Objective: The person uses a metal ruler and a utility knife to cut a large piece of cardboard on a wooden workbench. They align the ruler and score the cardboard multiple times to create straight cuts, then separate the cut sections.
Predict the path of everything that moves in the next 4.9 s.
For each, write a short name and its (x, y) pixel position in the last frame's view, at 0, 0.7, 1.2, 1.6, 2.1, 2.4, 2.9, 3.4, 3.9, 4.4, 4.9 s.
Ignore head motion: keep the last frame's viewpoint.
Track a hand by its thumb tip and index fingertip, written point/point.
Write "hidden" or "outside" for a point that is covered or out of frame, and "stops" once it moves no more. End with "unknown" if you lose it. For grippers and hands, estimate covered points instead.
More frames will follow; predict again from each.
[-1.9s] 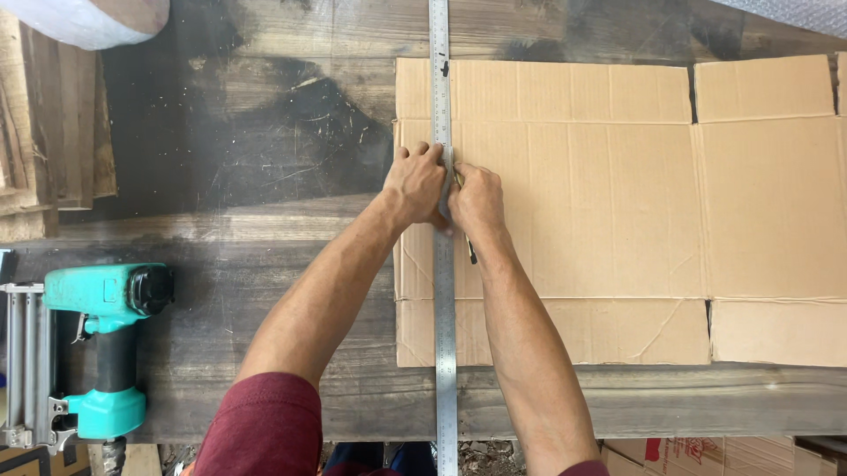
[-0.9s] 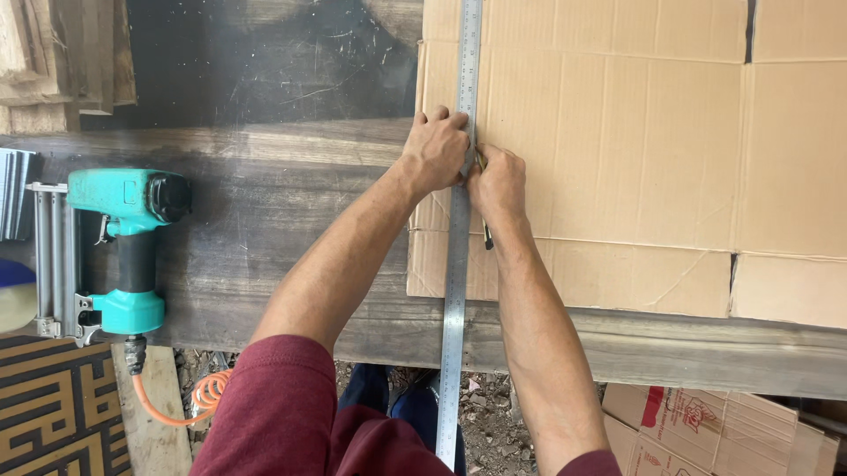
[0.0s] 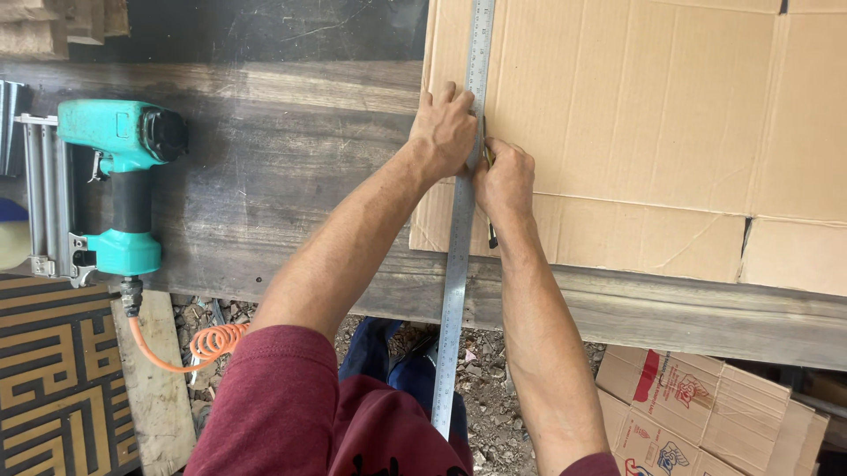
yellow utility knife: (488, 193) (489, 203) (490, 159) (489, 171) (487, 209) (485, 224) (482, 239) (479, 266) (475, 282) (471, 283) (469, 289)
left hand: (463, 145)/(463, 134) (460, 199)/(470, 125) (459, 198)/(470, 127) (460, 195)/(470, 126) (460, 161)/(473, 133) (461, 158)/(473, 142) (454, 174)/(455, 170) (463, 222)/(464, 166) (453, 202)/(457, 199) (455, 207)/(461, 188) (455, 214)/(463, 185)
right hand: (488, 163)/(481, 159) (484, 177)/(484, 159) (487, 133)/(487, 113) (484, 140)/(481, 123) (480, 176)/(476, 158) (479, 195)/(476, 173) (476, 209)/(474, 189) (473, 230)/(464, 230) (470, 252)/(466, 232) (466, 271)/(465, 251) (466, 282)/(464, 262)

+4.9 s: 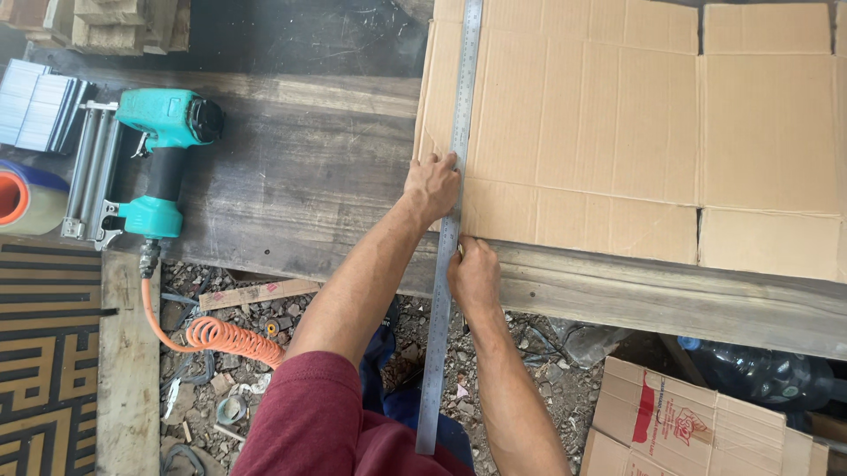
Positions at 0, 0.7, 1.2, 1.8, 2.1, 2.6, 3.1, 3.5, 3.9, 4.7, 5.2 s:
long steel ruler: (461, 130) (462, 129) (463, 130) (461, 131) (490, 135) (561, 125) (564, 113) stops
yellow utility knife: (461, 264) (461, 279) (465, 283) (458, 260) (499, 254) (597, 222) (524, 152) (506, 101) (532, 94) (522, 108) (515, 115)
left hand: (448, 200)/(455, 176) (450, 226)/(457, 173) (450, 228)/(458, 174) (450, 193)/(455, 167) (447, 171)/(449, 159) (458, 160)/(449, 141) (439, 111)/(416, 104) (441, 80)/(434, 98) (456, 80)/(457, 105) (510, 87)/(493, 81) (496, 100)/(485, 71)
right hand: (457, 256)/(456, 240) (457, 272)/(455, 257) (461, 278)/(460, 262) (437, 259)/(457, 247) (472, 261)/(493, 250) (577, 230)/(600, 219) (517, 145)/(527, 138) (500, 90)/(507, 72) (515, 74)/(521, 53) (506, 92)/(512, 61) (499, 98)/(500, 76)

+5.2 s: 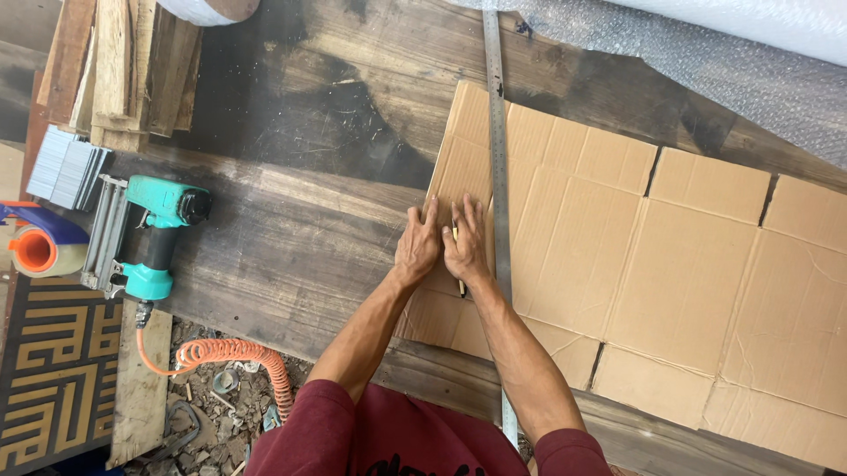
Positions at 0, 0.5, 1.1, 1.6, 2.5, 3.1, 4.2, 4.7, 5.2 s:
long steel ruler: (502, 238) (504, 237) (507, 237) (499, 238) (499, 241) (493, 248) (495, 272) (533, 299) (553, 283)
yellow utility knife: (457, 243) (497, 234) (502, 246) (497, 247) (501, 258) (495, 273) (497, 318) (554, 337) (566, 324)
left hand: (441, 229)/(437, 200) (453, 215)/(443, 220) (434, 185)/(451, 210) (426, 210)/(381, 185) (433, 245)/(418, 208) (425, 260)/(414, 210) (505, 254)/(500, 217) (556, 285)/(560, 236) (594, 234)/(600, 180)
right hand: (443, 228)/(451, 203) (494, 216)/(508, 198) (502, 207)/(517, 188) (494, 210)/(508, 188) (495, 253)/(498, 228) (485, 260)/(502, 251) (487, 305)/(503, 298) (534, 316)/(555, 312) (538, 312)/(564, 285)

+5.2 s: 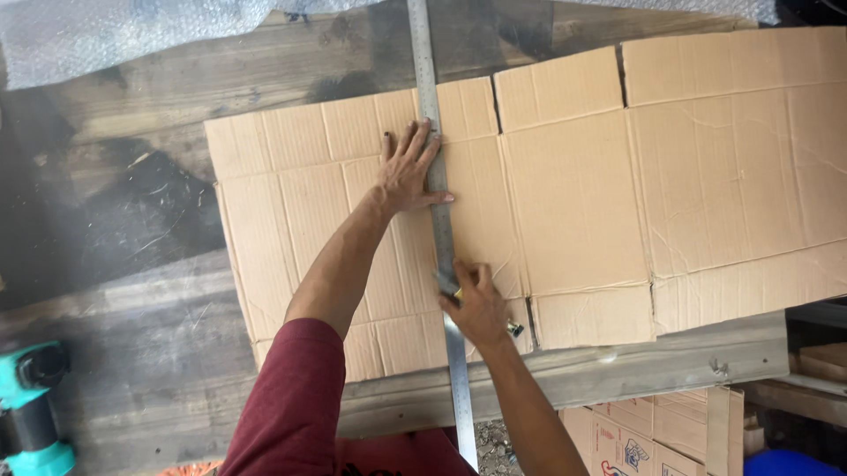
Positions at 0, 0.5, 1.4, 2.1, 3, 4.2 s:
long steel ruler: (446, 264) (459, 262) stops
yellow utility knife: (472, 303) (474, 299) (481, 299) (482, 299) stops
left hand: (455, 200)/(439, 141) (468, 189)/(445, 124) (468, 195)/(448, 127) (468, 195)/(449, 126) (457, 213)/(445, 132) (461, 213)/(446, 137)
right hand: (440, 304)/(454, 263) (455, 296)/(461, 263) (460, 297)/(467, 264) (461, 295)/(467, 263) (459, 299)/(470, 254) (460, 304)/(470, 257)

